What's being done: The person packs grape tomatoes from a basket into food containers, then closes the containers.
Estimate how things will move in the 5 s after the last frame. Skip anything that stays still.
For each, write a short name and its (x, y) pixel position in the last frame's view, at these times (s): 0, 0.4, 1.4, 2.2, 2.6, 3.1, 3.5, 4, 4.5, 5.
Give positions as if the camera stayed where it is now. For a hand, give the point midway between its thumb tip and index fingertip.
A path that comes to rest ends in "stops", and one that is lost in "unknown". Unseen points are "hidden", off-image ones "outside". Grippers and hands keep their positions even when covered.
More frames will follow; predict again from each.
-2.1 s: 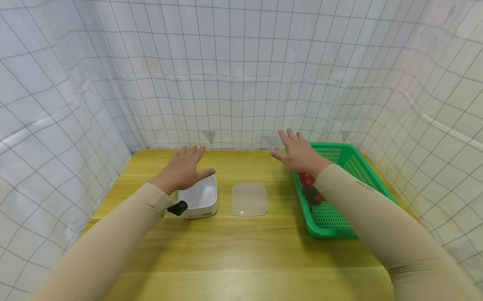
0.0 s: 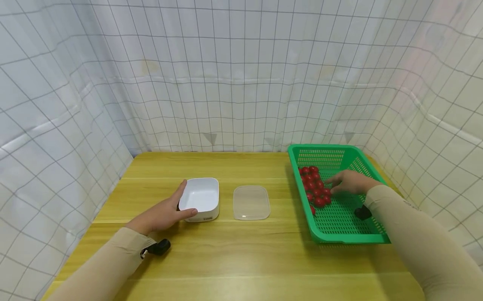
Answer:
red grape tomato: (327, 192) (327, 192) (326, 191) (331, 183) (330, 174) (322, 165) (309, 159) (292, 158) (259, 161) (226, 172)
right hand: (319, 188) (318, 192) (319, 191) (323, 184) (323, 176) (314, 166) (301, 160) (284, 159) (251, 164) (219, 175)

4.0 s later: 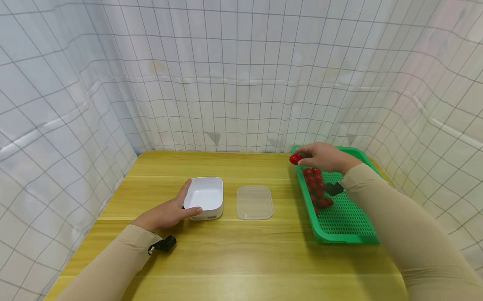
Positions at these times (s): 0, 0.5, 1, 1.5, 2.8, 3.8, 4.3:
red grape tomato: (295, 159) (263, 161) (230, 171) (210, 182) (202, 191) (204, 209) (204, 209)
right hand: (287, 160) (255, 164) (223, 174) (204, 184) (195, 190) (243, 156) (304, 169)

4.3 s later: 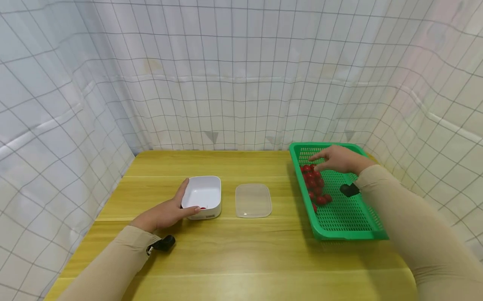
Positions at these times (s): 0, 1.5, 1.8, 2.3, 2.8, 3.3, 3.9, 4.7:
red grape tomato: (328, 198) (328, 198) (328, 198) (328, 197) (328, 198) (328, 198) (331, 194) (294, 158)
right hand: (302, 166) (317, 197) (317, 197) (316, 198) (316, 198) (317, 198) (321, 195) (285, 160)

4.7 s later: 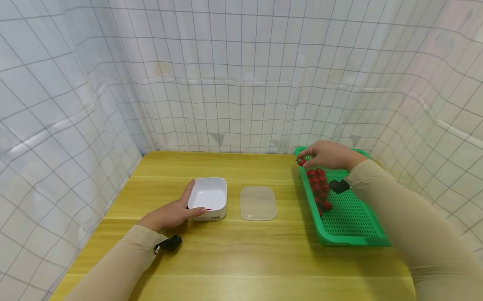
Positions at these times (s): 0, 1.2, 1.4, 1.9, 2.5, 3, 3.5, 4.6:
red grape tomato: (301, 161) (214, 180) (211, 183) (204, 189) (202, 191) (211, 194) stops
right hand: (291, 163) (205, 183) (202, 186) (196, 190) (193, 192) (192, 194) (196, 185) (308, 176)

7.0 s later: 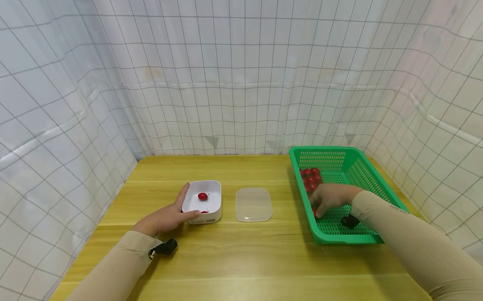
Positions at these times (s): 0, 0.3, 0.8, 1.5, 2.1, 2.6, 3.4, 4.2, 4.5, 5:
red grape tomato: (315, 212) (315, 213) (315, 212) (315, 211) (316, 211) (320, 191) (271, 164) (221, 173) (210, 179) (204, 183)
right hand: (305, 212) (305, 212) (304, 212) (305, 212) (306, 212) (313, 194) (263, 168) (214, 177) (204, 182) (198, 187)

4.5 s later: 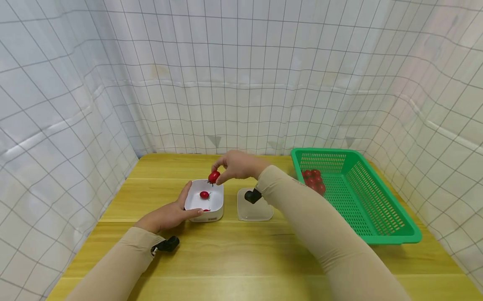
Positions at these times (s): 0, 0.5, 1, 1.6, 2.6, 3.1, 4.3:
red grape tomato: (214, 177) (207, 181) (204, 182) (203, 184) (201, 199) stops
right hand: (207, 180) (201, 185) (199, 186) (197, 187) (193, 185) (202, 163) (318, 190)

